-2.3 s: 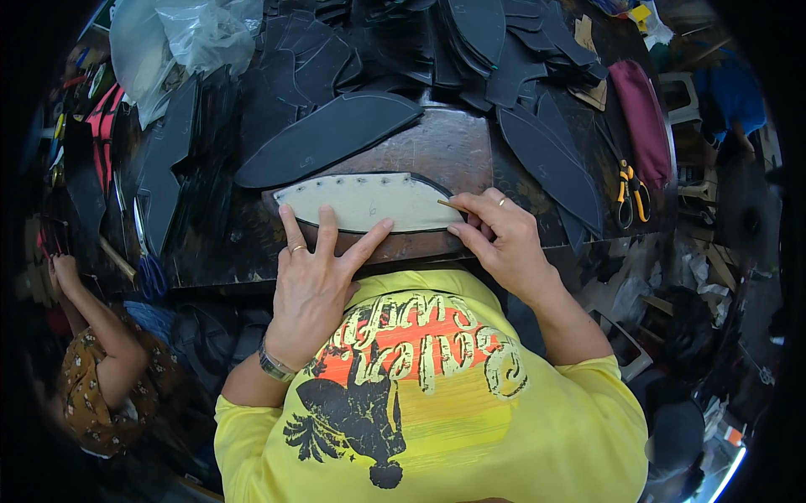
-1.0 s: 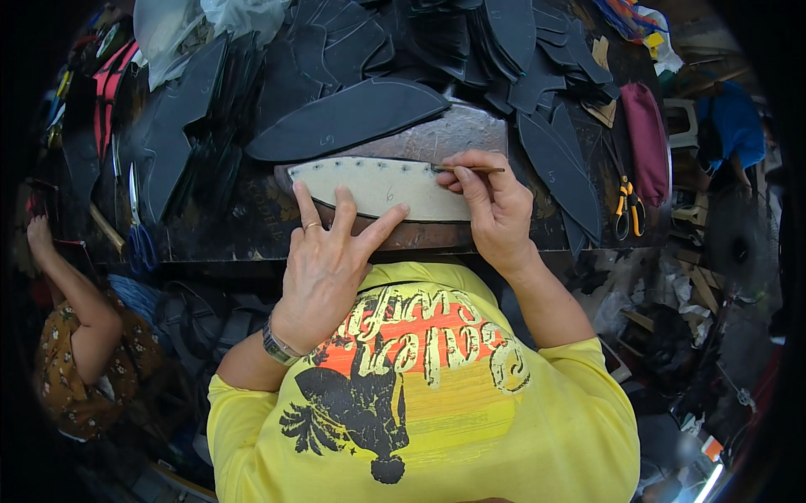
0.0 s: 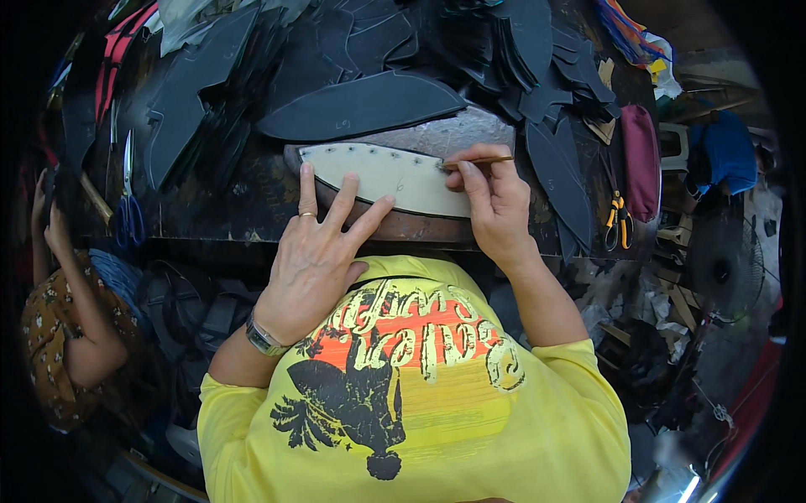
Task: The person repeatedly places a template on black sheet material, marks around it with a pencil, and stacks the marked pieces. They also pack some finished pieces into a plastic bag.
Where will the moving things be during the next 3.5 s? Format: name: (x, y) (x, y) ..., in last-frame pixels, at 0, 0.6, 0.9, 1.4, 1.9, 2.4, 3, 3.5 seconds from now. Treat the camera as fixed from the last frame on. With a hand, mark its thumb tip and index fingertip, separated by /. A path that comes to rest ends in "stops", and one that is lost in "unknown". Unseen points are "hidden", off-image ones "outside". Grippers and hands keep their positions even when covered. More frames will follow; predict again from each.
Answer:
cream leaf-shaped template: (393, 179) (388, 173) (392, 171) (389, 169) (373, 165) (378, 165) (355, 172) (386, 172)
thin brown pencil: (480, 161) (463, 162) (477, 142) (440, 145) (391, 149) (410, 106) (345, 124) (439, 138)
black leaf-shaped piece: (390, 209) (376, 200) (374, 200) (370, 200) (368, 198) (334, 186) (335, 184) (376, 203)
left hand: (356, 266)/(390, 201) (358, 257)/(395, 198) (359, 253)/(395, 197) (354, 249)/(395, 197) (353, 244)/(395, 197) (360, 243)/(395, 197) (364, 254)/(391, 204) (357, 243)/(367, 184)
right hand: (465, 165)/(462, 156) (454, 160)/(454, 150) (463, 146)/(460, 141) (426, 151)/(420, 145) (391, 148)/(385, 142) (382, 123)/(378, 117) (333, 139)/(329, 130) (427, 159)/(434, 127)

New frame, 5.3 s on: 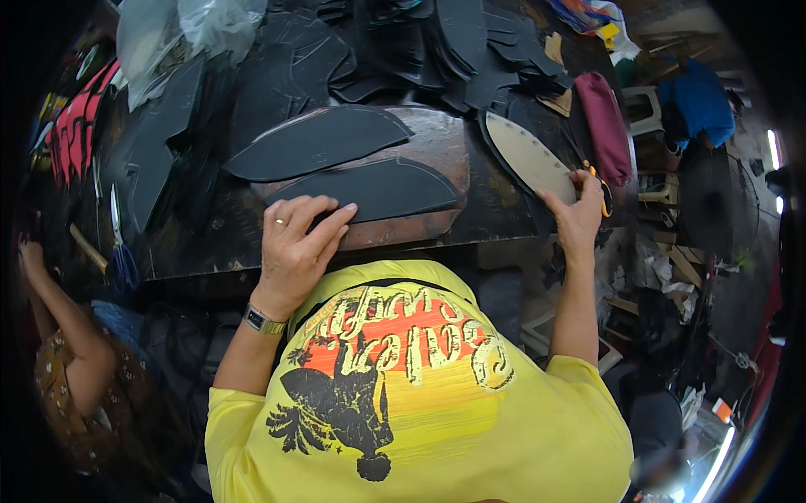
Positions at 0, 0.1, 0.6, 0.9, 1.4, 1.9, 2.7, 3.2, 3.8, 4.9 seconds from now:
cream leaf-shaped template: (529, 157) (527, 158) (410, 179) (358, 185) stops
thin brown pencil: (589, 169) (589, 168) (499, 157) (421, 154) (413, 154) (419, 158) (444, 179) (434, 181) (435, 180) (443, 185)
black leaf-shaped piece: (368, 190) (366, 190) (316, 189) (343, 159) (353, 157) stops
left hand: (341, 229)/(350, 205) (341, 229)/(348, 206) (329, 235)/(331, 219) (322, 249)/(320, 234) (379, 261)/(384, 215) (379, 261)/(389, 213) (367, 264)/(382, 215) unknown
right hand: (543, 191)/(569, 177) (548, 189)/(571, 176) (479, 165)/(480, 150) (407, 161)/(409, 146) (406, 163)/(411, 151) (410, 161)/(411, 149) (438, 180)/(439, 164) (435, 182)/(434, 164) (439, 181)/(434, 164) (445, 188)/(442, 175)

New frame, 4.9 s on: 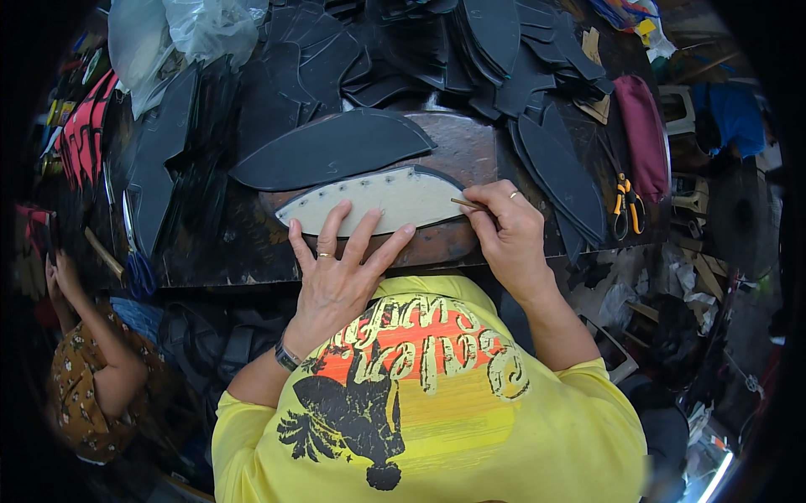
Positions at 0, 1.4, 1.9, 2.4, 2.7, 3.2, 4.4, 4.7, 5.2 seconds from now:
cream leaf-shaped template: (374, 201) (370, 200) (369, 198) (375, 196) (370, 195) (377, 193) (347, 204) (361, 193) (395, 208)
thin brown pencil: (467, 204) (442, 181) (428, 180) (437, 152) (389, 189) (395, 151) (320, 186) (376, 145) hidden
black leaf-shaped piece: (373, 172) (365, 173) (366, 171) (371, 169) (364, 169) (358, 169) (456, 164) (345, 171) (399, 186)
left hand: (380, 275)/(410, 234) (383, 275)/(408, 228) (383, 271)/(408, 226) (387, 270)/(411, 225) (387, 268)/(411, 225) (388, 268)/(411, 228) (393, 266)/(412, 232) (387, 271)/(406, 226) (316, 207)/(304, 154)
right hand: (470, 207)/(467, 193) (425, 179)/(424, 170) (416, 180)/(409, 173) (426, 155)/(419, 159) (385, 188)/(377, 180) (376, 166)/(367, 164) (310, 204)/(301, 194) (363, 167)/(342, 172) (461, 230)/(470, 216)

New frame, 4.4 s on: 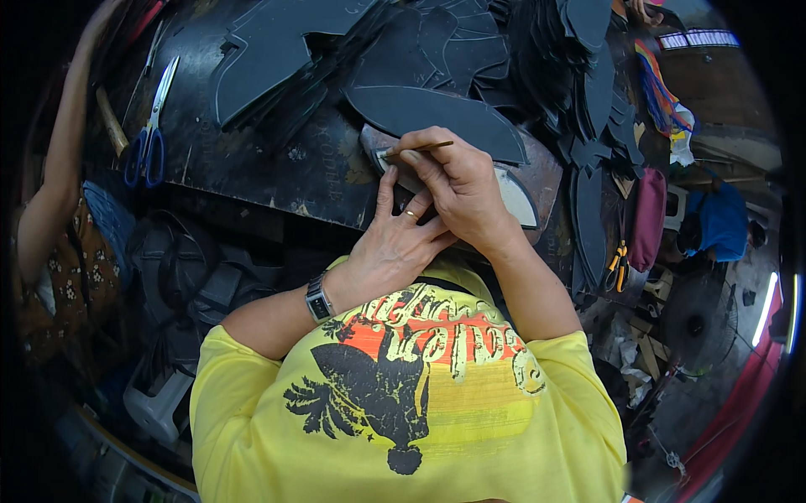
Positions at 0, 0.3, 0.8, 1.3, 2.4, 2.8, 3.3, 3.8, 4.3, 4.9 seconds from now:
cream leaf-shaped template: (411, 177) (436, 173) (459, 198) (573, 207) (448, 162) (446, 161) stops
thin brown pencil: (423, 148) (503, 140) hidden hidden (516, 167) (511, 167) (509, 168) (525, 203) (521, 200) (519, 199)
black leaf-shaped piece: (519, 184) (423, 147) (461, 180) (558, 213) (588, 221) stops
black leaf-shaped piece: (436, 118) (436, 118) (436, 118) (454, 132) stops
left hand: (432, 250)/(461, 225) (429, 253)/(466, 218) (415, 166)/(440, 114) (407, 151)/(426, 113) (413, 243)/(427, 194) (427, 236)/(444, 186) (435, 245)/(457, 186) (425, 245)/(454, 188) (426, 256)/(459, 196) (433, 258)/(464, 198)
right hand: (402, 161)/(400, 147) (482, 152)/(461, 147) (506, 239)/(516, 230) (578, 248)/(598, 236) (502, 169)/(506, 158) (496, 167)/(500, 156) (495, 169)/(501, 156) (510, 202)/(518, 187) stops

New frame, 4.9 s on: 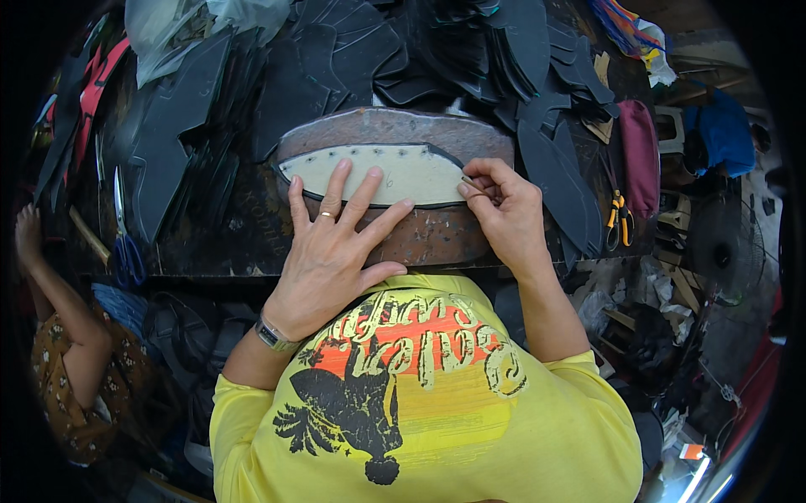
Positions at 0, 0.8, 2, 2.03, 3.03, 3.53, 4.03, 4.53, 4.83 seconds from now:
thin brown pencil: (476, 186) (539, 188) (465, 198) (464, 200) (555, 174) (475, 163) (463, 166) (492, 200) (535, 187)
left hand: (398, 275)/(409, 207) (408, 272)/(424, 201) unknown
right hand: (464, 189)/(465, 172) (542, 172)/(511, 166) (460, 215)/(471, 193) (460, 213)/(470, 193) (540, 167)/(527, 148) (464, 170)/(453, 152) (451, 169)/(444, 153) (485, 203)/(479, 194) (512, 193)/(503, 181)

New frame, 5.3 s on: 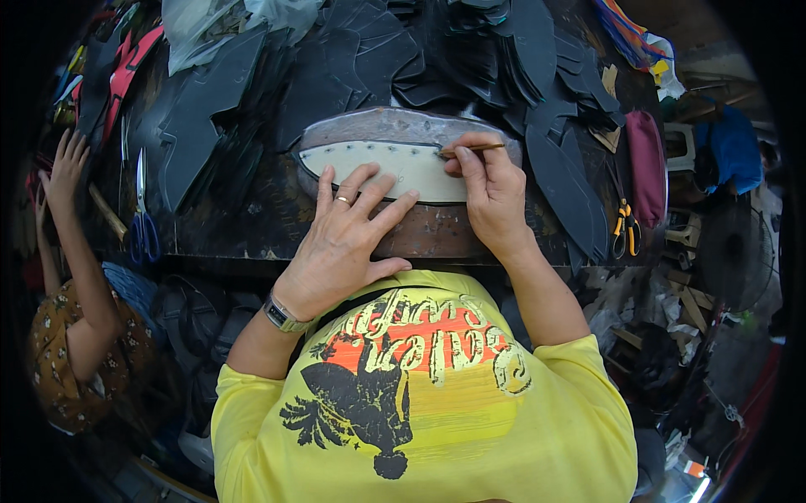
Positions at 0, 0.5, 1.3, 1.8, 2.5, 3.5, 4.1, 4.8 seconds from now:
cream leaf-shaped template: (393, 172) (397, 172) (395, 170) (371, 168) (351, 165) (383, 166) (554, 185) (551, 177)
thin brown pencil: (472, 148) (489, 131) (464, 124) (397, 143) (352, 135) hidden hidden hidden
black leaf-shaped piece: (393, 143) (391, 141) (390, 139) (368, 142) (343, 181) (386, 141) (539, 195) (532, 185)
left hand: (400, 270)/(416, 197) (399, 269)/(418, 199) (397, 267)/(417, 200) (401, 268)/(416, 202) (403, 268)/(419, 200) (399, 268)/(402, 198) (371, 228)/(364, 189) (371, 220)/(374, 192)
right hand: (461, 150)/(455, 145) (483, 127)/(473, 130) (440, 133)/(436, 129) (397, 137)/(391, 136) (344, 139)/(340, 138) (421, 181)/(432, 143) (573, 200)/(585, 186) (548, 215)/(581, 186)

